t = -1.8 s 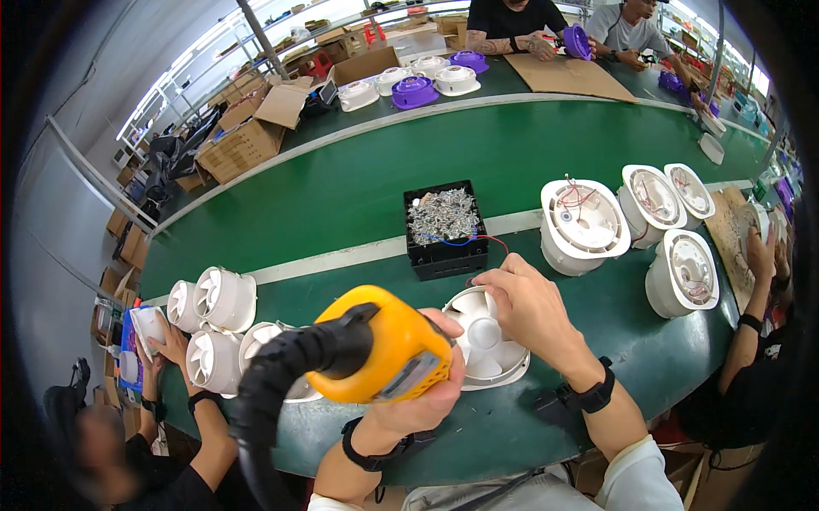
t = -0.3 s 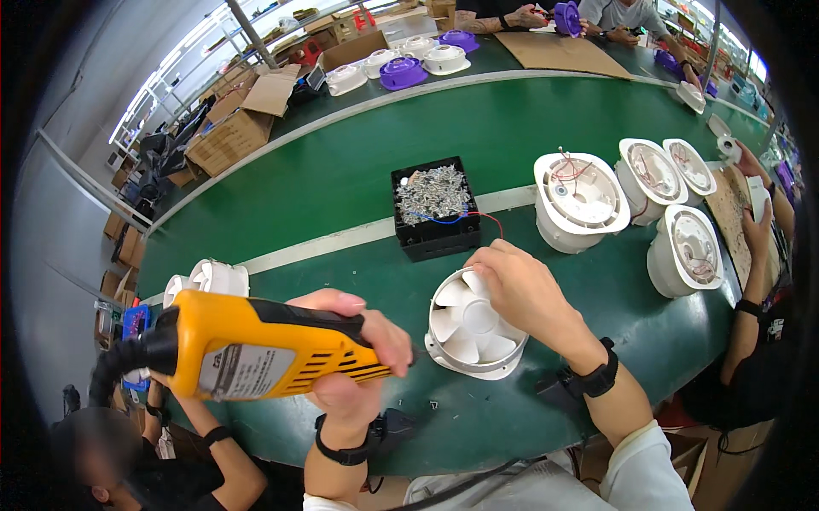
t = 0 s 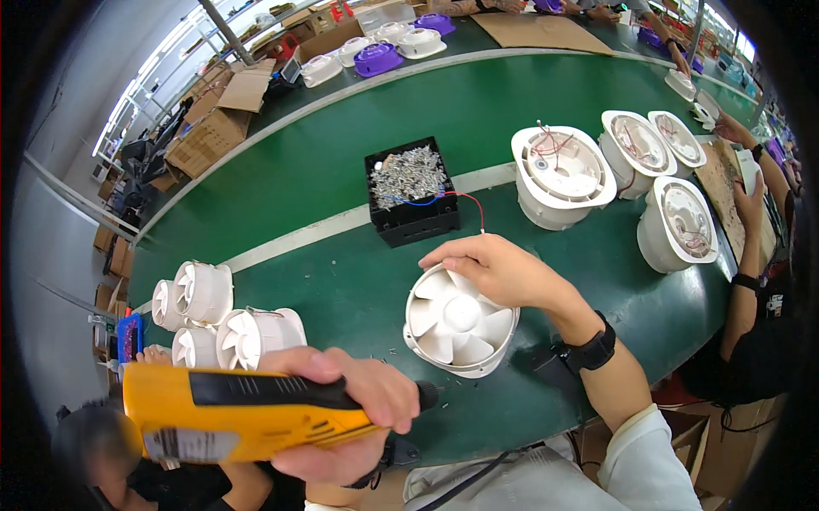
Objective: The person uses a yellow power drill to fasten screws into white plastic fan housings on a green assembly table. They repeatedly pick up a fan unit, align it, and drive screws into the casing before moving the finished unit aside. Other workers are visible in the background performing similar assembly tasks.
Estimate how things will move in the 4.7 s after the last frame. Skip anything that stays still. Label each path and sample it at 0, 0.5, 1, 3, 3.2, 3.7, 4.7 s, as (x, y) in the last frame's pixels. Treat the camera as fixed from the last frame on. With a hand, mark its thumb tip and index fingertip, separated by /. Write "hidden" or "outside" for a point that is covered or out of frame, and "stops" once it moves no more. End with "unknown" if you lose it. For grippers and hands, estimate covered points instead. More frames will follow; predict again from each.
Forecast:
yellow power drill: (256, 413) (314, 441) (332, 432) (266, 409) (292, 433) (388, 411) (316, 406)
left hand: (271, 474)/(319, 353) (349, 499)/(368, 361) (370, 493)/(384, 354) (269, 474)/(296, 338) (307, 492)/(335, 361) (447, 461)/(442, 330) (343, 454)/(348, 329)

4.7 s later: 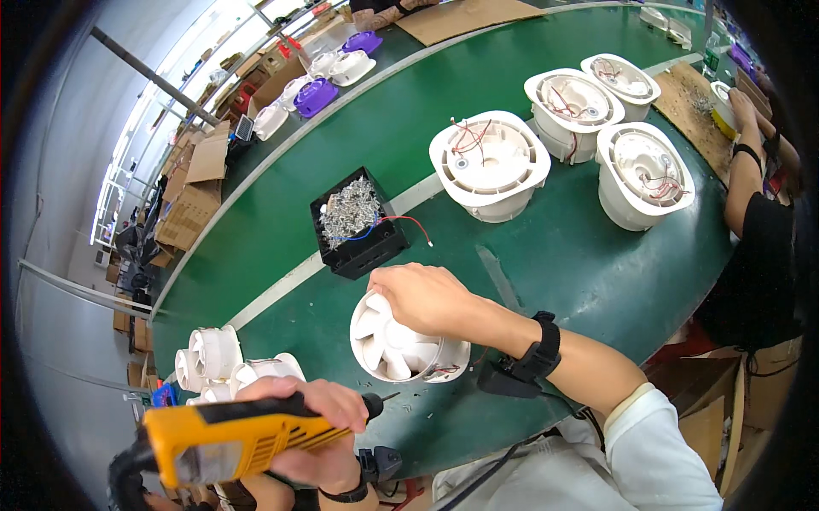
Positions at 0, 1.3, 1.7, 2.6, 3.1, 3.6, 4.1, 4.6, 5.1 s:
yellow power drill: (250, 434) (274, 356) (251, 378) (230, 399) (220, 414) (219, 419) (215, 431) (286, 413) (230, 461)
white plastic fan housing: (407, 335) (414, 324) (404, 311) (436, 326) (411, 343) (490, 309) (577, 227) stops
left hand: (266, 467)/(273, 377) (299, 364)/(297, 340) (267, 391)/(274, 350) (247, 417)/(254, 365) (234, 427)/(239, 373) (229, 428)/(231, 381) (228, 439)/(229, 388) (299, 456)/(294, 395) (250, 491)/(265, 433)
right hand: (383, 290)/(385, 294) (419, 295)/(432, 286) (407, 296)/(410, 241) (480, 377)/(450, 372) (467, 389)/(441, 368) (521, 374)/(503, 343) (601, 297)/(609, 253) (292, 384)/(268, 375) (273, 382)/(260, 365)

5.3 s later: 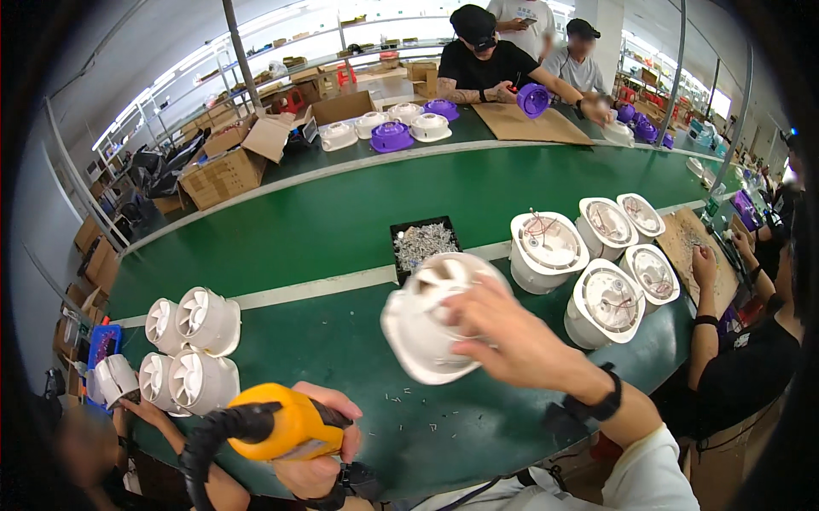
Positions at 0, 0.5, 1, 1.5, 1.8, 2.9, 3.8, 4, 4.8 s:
yellow power drill: (288, 424) (303, 394) (354, 378) (390, 411) (395, 406) (423, 390) (385, 388) (371, 391) (369, 378)
white plastic fan housing: (442, 319) (514, 343) (489, 347) (484, 348) (485, 348) (481, 354) (474, 354) stops
left hand: (326, 469)/(336, 406) (313, 427)/(337, 362) (368, 418)/(380, 347) (417, 465)/(421, 368) (414, 453)/(417, 360) (438, 439)/(439, 353) (402, 429)/(400, 348) (383, 450)/(380, 341) (370, 427)/(384, 332)
right hand: (462, 352)/(468, 337) (497, 385)/(501, 366) (462, 355)/(457, 315) (464, 355)/(457, 321) (463, 355)/(459, 320) (462, 354)/(459, 322) (449, 369)/(463, 323) (468, 356)/(470, 306) (472, 381)/(461, 316)

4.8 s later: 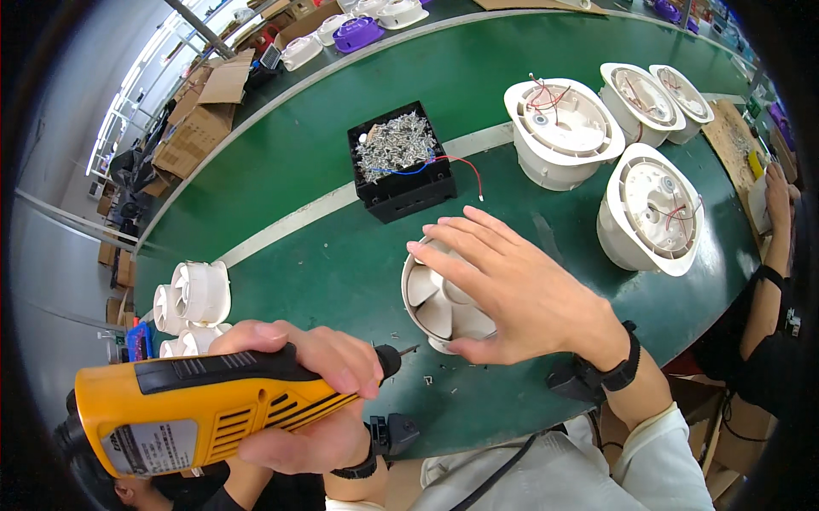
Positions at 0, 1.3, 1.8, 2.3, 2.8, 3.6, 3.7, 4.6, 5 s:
yellow power drill: (220, 405) (288, 389) (301, 412) (214, 393) (228, 388) (242, 393) (247, 396) (242, 408) (245, 445)
left hand: (224, 470)/(258, 320) (320, 486)/(359, 307) (381, 488)/(392, 322) (238, 443)/(255, 302) (243, 446)/(286, 306) (303, 477)/(344, 312) (318, 474)/(359, 317) (277, 469)/(300, 328) (291, 502)/(302, 341)
right hand: (460, 334)/(427, 246) (465, 324)/(435, 256) (468, 316)/(436, 260) (448, 337)/(449, 235) (480, 333)/(451, 237) (483, 336)/(451, 248) (483, 336)/(451, 248) (465, 335)/(456, 245) (465, 331)/(455, 246)

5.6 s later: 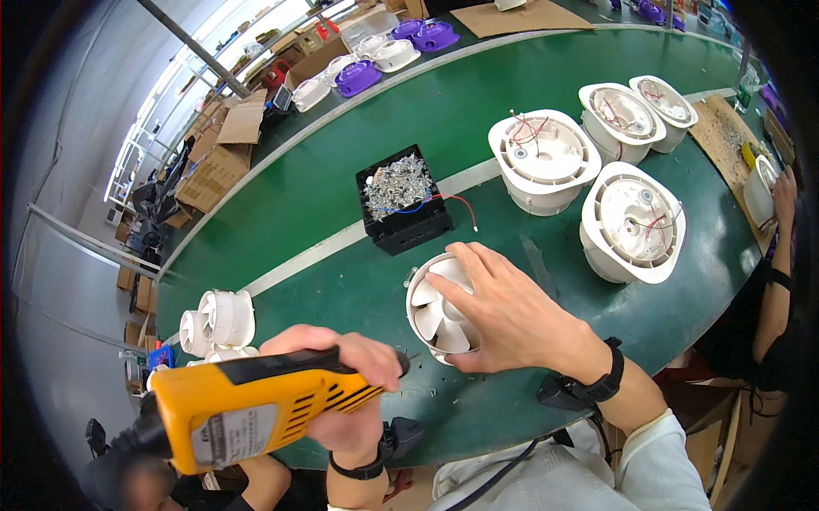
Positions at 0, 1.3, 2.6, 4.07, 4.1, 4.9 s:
yellow power drill: (262, 404) (219, 432) (258, 410) (236, 403) (234, 407) (237, 386)
left hand: (306, 439)/(315, 322) (228, 474)/(238, 376) (281, 463)/(314, 343) (261, 432)/(279, 339) (262, 434)/(279, 338) (258, 418)/(285, 328)
right hand: (459, 347)/(439, 273) (446, 371)/(439, 354) (476, 357)/(433, 287) (466, 366)/(429, 280) (463, 362)/(432, 278) (466, 355)/(424, 282)

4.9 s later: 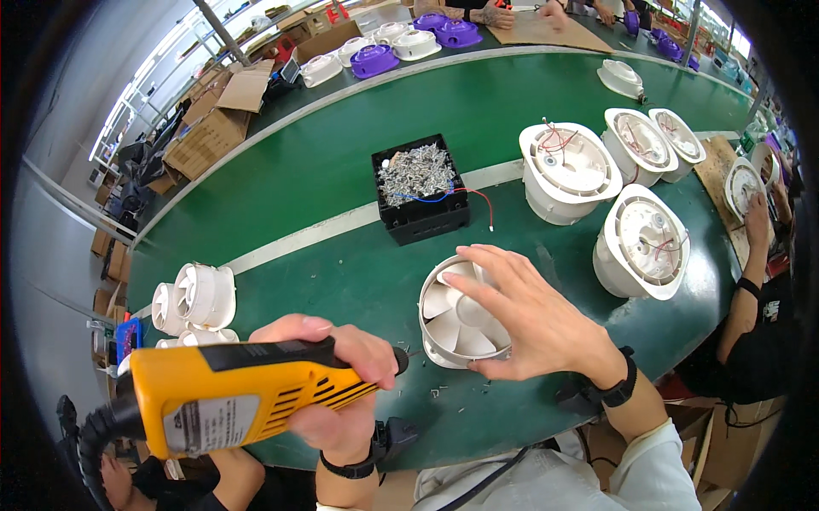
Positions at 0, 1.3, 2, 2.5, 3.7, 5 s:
yellow power drill: (250, 390) (268, 398) (287, 385) (258, 380) (236, 402) (431, 281)
left hand: (287, 435)/(309, 315) (309, 450)/(335, 326) (333, 440)/(358, 317) (296, 420)/(308, 309) (257, 431)/(269, 334) (434, 318)/(414, 280)
right hand: (485, 356)/(455, 276) (476, 361)/(457, 283) (475, 361)/(458, 286) (473, 361)/(455, 283) (480, 337)/(473, 271) (493, 272)/(508, 296)

